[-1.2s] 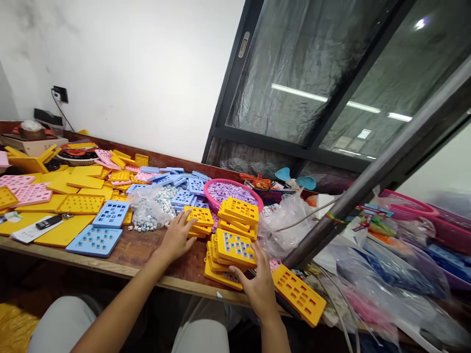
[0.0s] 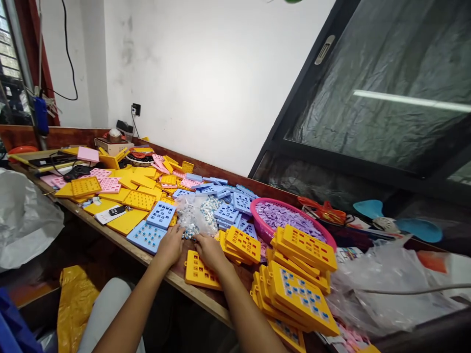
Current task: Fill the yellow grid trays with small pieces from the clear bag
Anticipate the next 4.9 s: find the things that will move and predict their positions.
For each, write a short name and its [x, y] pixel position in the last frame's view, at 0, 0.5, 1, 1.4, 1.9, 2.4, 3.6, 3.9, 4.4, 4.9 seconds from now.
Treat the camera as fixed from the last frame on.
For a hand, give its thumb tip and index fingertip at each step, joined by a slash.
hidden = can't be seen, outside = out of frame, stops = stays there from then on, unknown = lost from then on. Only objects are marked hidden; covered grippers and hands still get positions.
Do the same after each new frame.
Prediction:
left hand: [180, 240]/[186, 230] [181, 240]/[186, 234] [185, 247]/[190, 245] [190, 252]/[193, 248] [193, 253]/[198, 248] [193, 252]/[199, 250] [196, 261]/[197, 258] [186, 248]/[190, 240] [178, 244]/[183, 241] [192, 262]/[197, 263]
right hand: [198, 244]/[192, 239] [197, 243]/[194, 237] [201, 243]/[197, 241] [199, 255]/[200, 256] [203, 251]/[203, 246] [201, 251]/[197, 246] [199, 252]/[196, 252] [198, 254]/[195, 257] [193, 244]/[188, 241] [189, 240]/[187, 241]

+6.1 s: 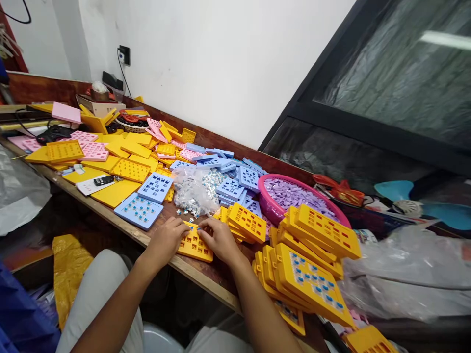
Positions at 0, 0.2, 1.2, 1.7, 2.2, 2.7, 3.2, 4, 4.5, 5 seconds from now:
left hand: [186, 231]/[191, 231] [186, 230]/[187, 232] [189, 239]/[187, 238] [175, 218]/[186, 211] [174, 218]/[181, 214] [185, 239]/[188, 239] [188, 235]/[189, 233] [190, 236]/[188, 236] stops
right hand: [201, 231]/[197, 227] [200, 231]/[195, 230] [202, 227]/[202, 231] [195, 244]/[192, 236] [195, 219]/[185, 219] [203, 235]/[197, 234] [205, 239]/[203, 235] [202, 236]/[202, 239] [197, 251]/[197, 242] [196, 216]/[195, 215]

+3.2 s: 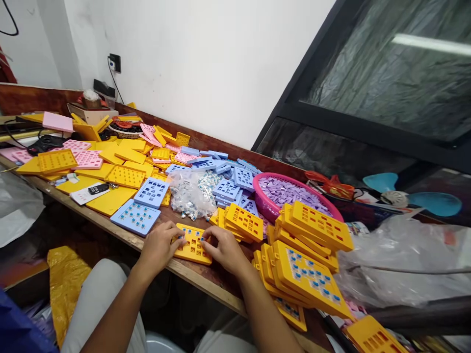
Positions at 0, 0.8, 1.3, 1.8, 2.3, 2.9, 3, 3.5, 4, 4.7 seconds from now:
left hand: [186, 239]/[187, 237] [188, 240]/[187, 240] [185, 239]/[187, 240] [186, 239]/[185, 241] [195, 258]/[191, 245] [185, 215]/[184, 216] [185, 216]/[184, 216] [191, 244]/[191, 244] [192, 242]/[191, 244] [187, 243]/[191, 246]
right hand: [204, 242]/[202, 238] [201, 239]/[201, 242] [196, 255]/[196, 246] [194, 220]/[193, 218] [202, 233]/[203, 234] [208, 245]/[206, 238] [209, 243]/[206, 242] [208, 241]/[205, 243] [208, 240]/[205, 244] [196, 221]/[193, 220]

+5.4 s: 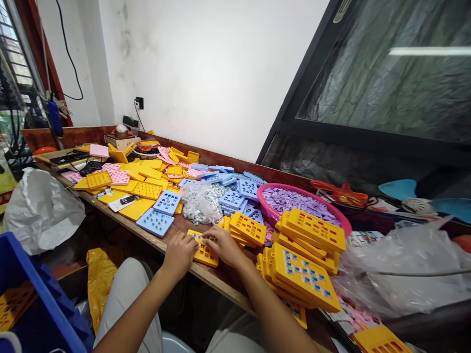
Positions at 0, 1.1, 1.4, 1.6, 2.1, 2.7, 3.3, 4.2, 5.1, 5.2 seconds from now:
left hand: [198, 245]/[196, 248] [197, 224]/[198, 223] [201, 226]/[200, 223] [201, 227]/[200, 225] [196, 227]/[198, 222] [194, 227]/[196, 225] [195, 234]/[197, 230] [189, 251]/[194, 250] stops
right hand: [205, 239]/[201, 239] [204, 244]/[205, 247] [204, 249]/[203, 252] [201, 258]/[201, 260] [201, 227]/[197, 227] [208, 231]/[204, 232] [209, 248]/[207, 250] [195, 225]/[193, 224] [198, 250]/[198, 250] [198, 252]/[197, 251]

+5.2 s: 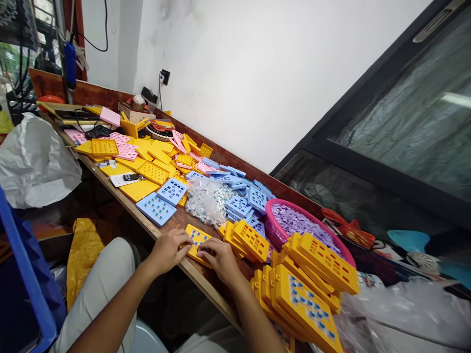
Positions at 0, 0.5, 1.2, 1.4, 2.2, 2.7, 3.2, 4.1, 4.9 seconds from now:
left hand: [190, 245]/[196, 246] [190, 243]/[193, 248] [189, 245]/[191, 248] [192, 247]/[192, 249] [191, 243]/[193, 246] [191, 242]/[193, 247] [193, 245]/[194, 248] [197, 246]/[196, 246] [212, 252]/[212, 251]
right hand: [198, 252]/[196, 250] [199, 250]/[196, 249] [196, 265]/[194, 252] [206, 249]/[201, 247] [214, 224]/[213, 227] [214, 225]/[212, 226] [213, 225]/[211, 224] [206, 223]/[207, 223] [214, 257]/[213, 259]

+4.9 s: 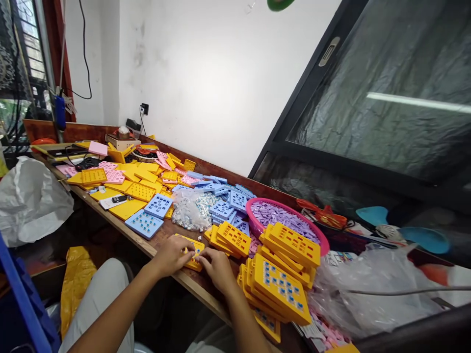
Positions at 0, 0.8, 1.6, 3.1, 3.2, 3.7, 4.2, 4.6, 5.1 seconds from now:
yellow grid tray: [188, 251] [188, 251] [188, 251] [187, 253] [189, 255] [212, 273] stops
empty yellow grid tray: [234, 238] [234, 238] [234, 238] [234, 238] [234, 238] [234, 238] [234, 239] [199, 231] [181, 241]
left hand: [193, 252]/[194, 252] [193, 258]/[194, 260] [192, 257]/[191, 259] [179, 261]/[180, 245] [181, 262]/[183, 247] [203, 282]/[209, 270] [226, 246]/[232, 239] [194, 244]/[194, 234] [179, 252]/[176, 247]
right hand: [197, 257]/[197, 260] [197, 261]/[196, 257] [196, 258]/[194, 259] [192, 275]/[198, 259] [194, 278]/[202, 256] [196, 294]/[206, 266] [192, 292]/[208, 265] [195, 286]/[206, 264] [206, 237]/[201, 236]

